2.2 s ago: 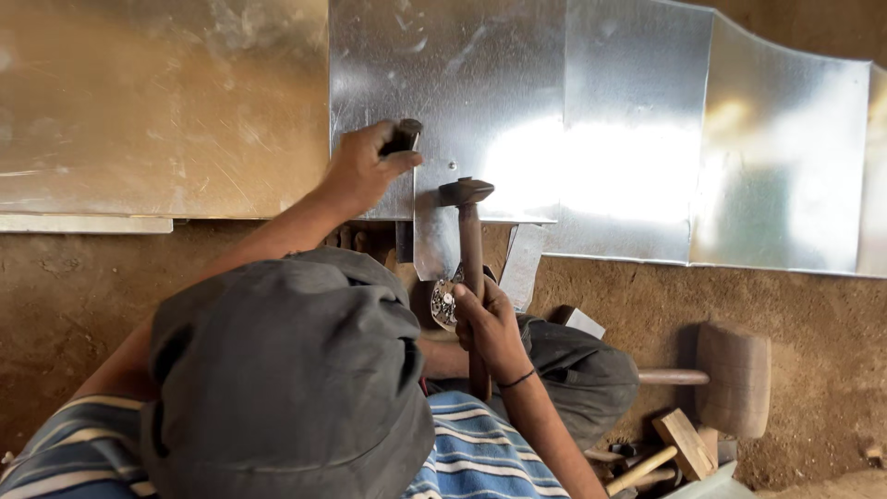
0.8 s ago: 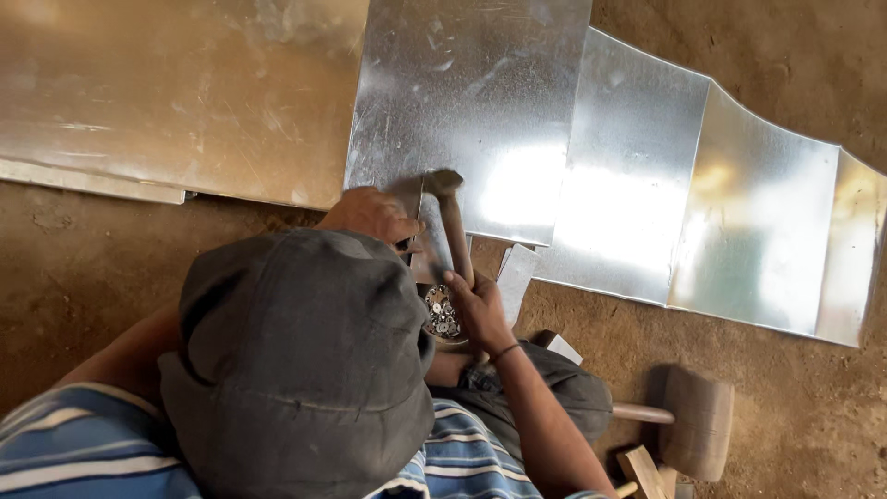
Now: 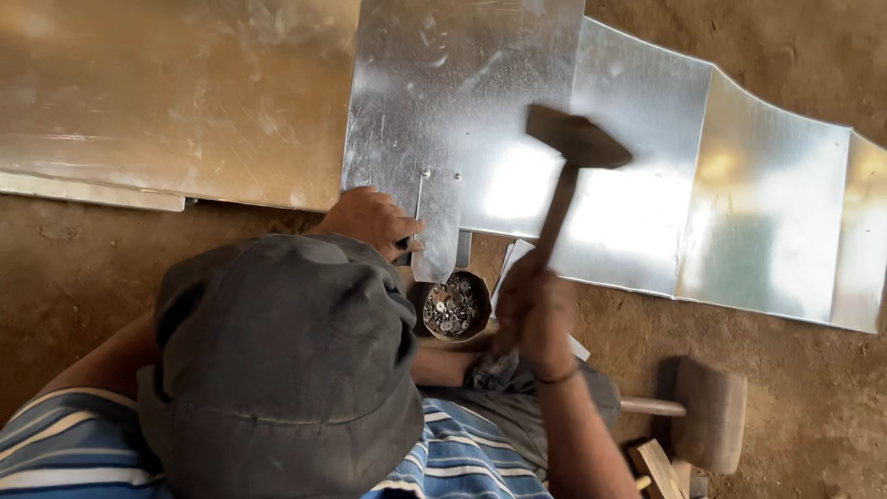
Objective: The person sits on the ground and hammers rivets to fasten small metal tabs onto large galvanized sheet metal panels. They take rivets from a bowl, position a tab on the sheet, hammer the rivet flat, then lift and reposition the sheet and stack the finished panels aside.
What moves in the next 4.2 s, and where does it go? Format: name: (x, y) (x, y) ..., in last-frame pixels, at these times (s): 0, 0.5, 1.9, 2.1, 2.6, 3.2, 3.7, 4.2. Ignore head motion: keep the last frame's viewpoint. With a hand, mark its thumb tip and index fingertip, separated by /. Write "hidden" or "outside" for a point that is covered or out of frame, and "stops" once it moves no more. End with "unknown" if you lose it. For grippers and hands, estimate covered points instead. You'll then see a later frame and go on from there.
metal hammer with wooden handle: (554, 222) (482, 232) (558, 223) (531, 268) (497, 244) (500, 219) (498, 305) (496, 306)
small steel punch: (403, 245) (403, 242) (415, 149) (395, 121) (411, 133) (414, 137) (402, 190) hidden
left hand: (403, 259)/(414, 224) (409, 260)/(417, 225) (434, 159)/(431, 152) (417, 129)/(414, 124) (432, 144)/(430, 137) (430, 153)/(427, 146) (422, 210)/(416, 186) (399, 270)/(421, 214)
right hand: (553, 278)/(522, 289) (487, 264)/(469, 292) (542, 287)/(519, 305) (494, 281)/(483, 288) (487, 275)/(482, 296) (489, 277)/(479, 287) (487, 355)/(486, 361) (479, 339)/(505, 309)

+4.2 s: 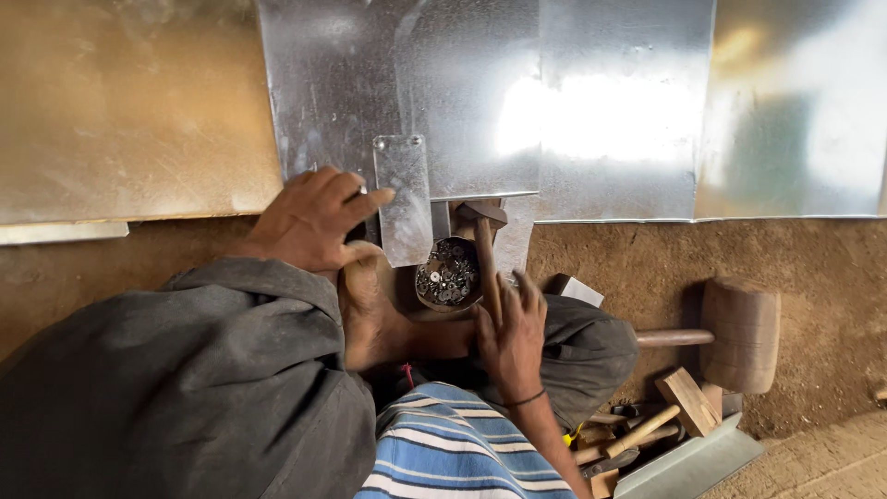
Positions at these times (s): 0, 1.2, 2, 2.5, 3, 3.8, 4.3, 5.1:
metal hammer with wooden handle: (488, 274) (491, 301) (518, 306) (589, 268) (450, 232) (485, 282) (466, 228) (497, 294)
small metal tab: (403, 200) (406, 105) (405, 125) (398, 129) (399, 136) (391, 108) stops
left hand: (372, 254)/(383, 189) (404, 107)/(384, 154) (467, 47)/(451, 17) (463, 56)/(448, 29) (460, 61)/(446, 42) outside/(322, 23) (352, 225)/(356, 175) (269, 240)/(261, 206)
right hand: (477, 310)/(500, 274) (394, 133)/(428, 131) (511, 328)/(513, 306) (522, 279)/(505, 267) (460, 242)/(453, 270) (481, 315)/(487, 320) (474, 239)/(472, 199) (537, 224)/(525, 190)

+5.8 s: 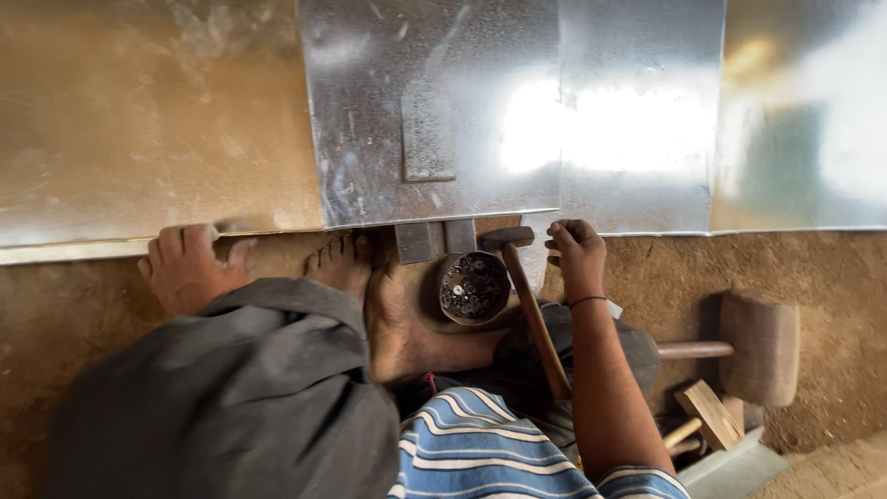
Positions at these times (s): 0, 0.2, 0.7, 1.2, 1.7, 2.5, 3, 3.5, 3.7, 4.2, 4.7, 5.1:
large creased galvanized sheet with riveted tab: (194, 108) (114, 98) outside outside outside outside (227, 170) stops
large creased galvanized sheet: (804, 111) (804, 111) (804, 111) (804, 111) (804, 111) (804, 111) (804, 111) (804, 111) (804, 111) (827, 141) (866, 101) (682, 130)
small metal tab: (428, 132) (428, 132) (439, 30) hidden hidden hidden hidden hidden hidden hidden hidden hidden
left hand: (227, 237)/(220, 220) (217, 228)/(212, 212) outside unknown
right hand: (554, 220)/(554, 221) (551, 208)/(550, 188) (625, 122)/(658, 99) outside (291, 93)/(280, 60) (214, 99)/(227, 52) (468, 187)/(458, 178) (614, 213)/(590, 215) (623, 213)/(601, 214) (619, 205)/(607, 201) (661, 118)/(652, 116) (455, 268)/(443, 272)

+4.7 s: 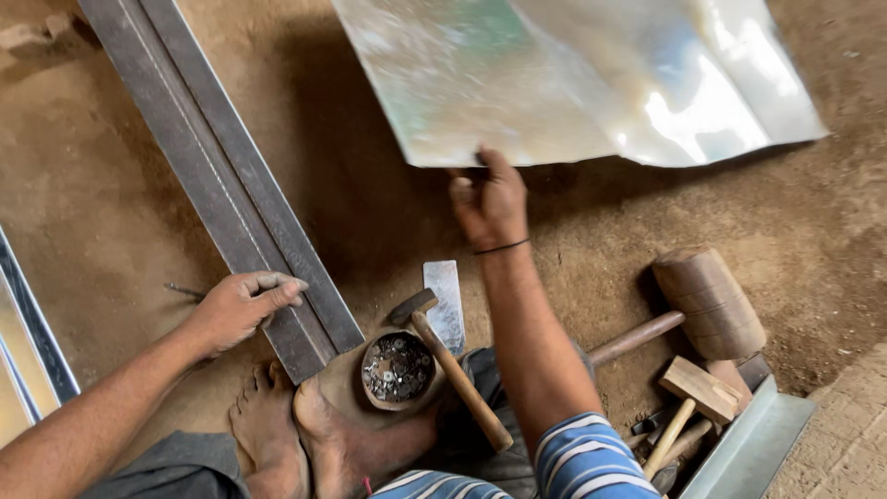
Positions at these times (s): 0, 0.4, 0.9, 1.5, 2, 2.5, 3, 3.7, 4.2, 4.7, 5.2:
large creased galvanized sheet: (624, 69) (474, 163) (468, 165) (491, 117) (439, 99) (416, 134) (411, 145) (413, 150) (407, 134) stops
small metal tab: (443, 304) (443, 304) (443, 304) (443, 304) (443, 304) (443, 304) (443, 304) (467, 300) (416, 326) (351, 328) (302, 398)
left hand: (293, 288)/(304, 289) (126, 261)/(166, 268) (135, 308)/(147, 350) (116, 301)/(155, 306) (132, 325)/(150, 321) (167, 330)/(178, 355) (169, 321)/(174, 360) (152, 315)/(163, 350) (171, 278)/(179, 281) (327, 312)/(326, 309) (271, 395)/(274, 377)
right hand: (485, 151)/(476, 152) (345, 373)/(344, 379) (484, 272)/(467, 288) (564, 203)/(560, 203) (506, 194)/(506, 194) (464, 244)/(459, 249) (420, 309)/(452, 276) (487, 297)/(495, 295) (466, 323)/(461, 320) (422, 301)/(409, 305) (368, 358)/(347, 385)

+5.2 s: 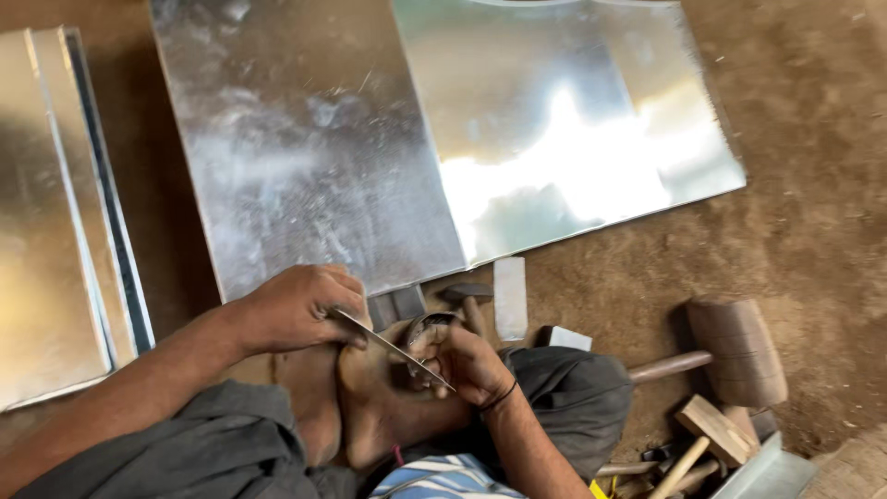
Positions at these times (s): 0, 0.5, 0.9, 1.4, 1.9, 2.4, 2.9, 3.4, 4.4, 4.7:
metal hammer with wooden handle: (474, 319) (474, 319) (474, 319) (474, 319) (469, 333) (466, 344) (374, 333) (394, 345) (363, 313) (358, 302)
large creased galvanized sheet: (513, 122) (513, 122) (524, 167) (516, 166) (499, 169) stops
small metal tab: (392, 348) (389, 292) (389, 292) (384, 291) (343, 278) (336, 277) (327, 272) (327, 272) (335, 274) (338, 276)
left hand: (356, 341)/(358, 325) (343, 295)/(356, 262) (346, 307)/(356, 275) (329, 285)/(323, 251) (353, 290)/(345, 285) (342, 277)/(340, 265) (334, 271)/(330, 261) (333, 269)/(329, 262) (344, 274)/(338, 265) (345, 277)/(339, 269)
right hand: (442, 328)/(415, 349) (410, 326)/(419, 291) (409, 327)/(416, 294) (410, 326)/(414, 296) (442, 275)/(446, 253) (485, 331)/(486, 303) (424, 363)/(420, 327) (440, 377)/(435, 342) (416, 347)/(412, 312) (418, 342)/(414, 306)

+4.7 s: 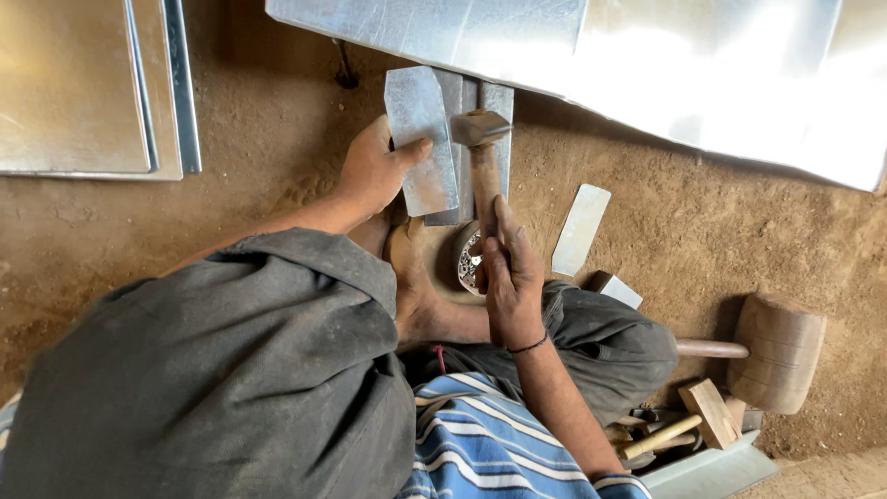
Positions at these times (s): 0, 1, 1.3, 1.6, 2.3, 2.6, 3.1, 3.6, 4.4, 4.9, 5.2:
metal hammer with wooden handle: (485, 187) (480, 156) (484, 162) (468, 151) (484, 164) (485, 173) (476, 221) (474, 245) (492, 245) (487, 247) (486, 213)
small metal tab: (421, 141) (425, 149) (434, 161) (434, 167) (430, 167) (423, 156) (411, 130) (409, 124) (429, 122) (412, 124) (423, 142)
left hand: (426, 144)/(419, 132) (432, 153)/(424, 139) (438, 169)/(428, 155) (442, 177)/(428, 166) (435, 172)/(428, 164) (429, 160)/(421, 150) (416, 130)/(412, 121) (415, 119)/(411, 112) (435, 118)/(427, 124) (420, 125)/(403, 140) (428, 150)/(422, 159)
right hand: (489, 246)/(497, 205) (481, 205)/(492, 160) (485, 215)/(497, 170) (469, 203)/(479, 156) (485, 216)/(498, 171) (488, 226)/(500, 183) (483, 266)/(491, 226) (480, 290)/(488, 249) (495, 284)/(506, 242) (489, 288)/(500, 249) (486, 261)/(497, 218)

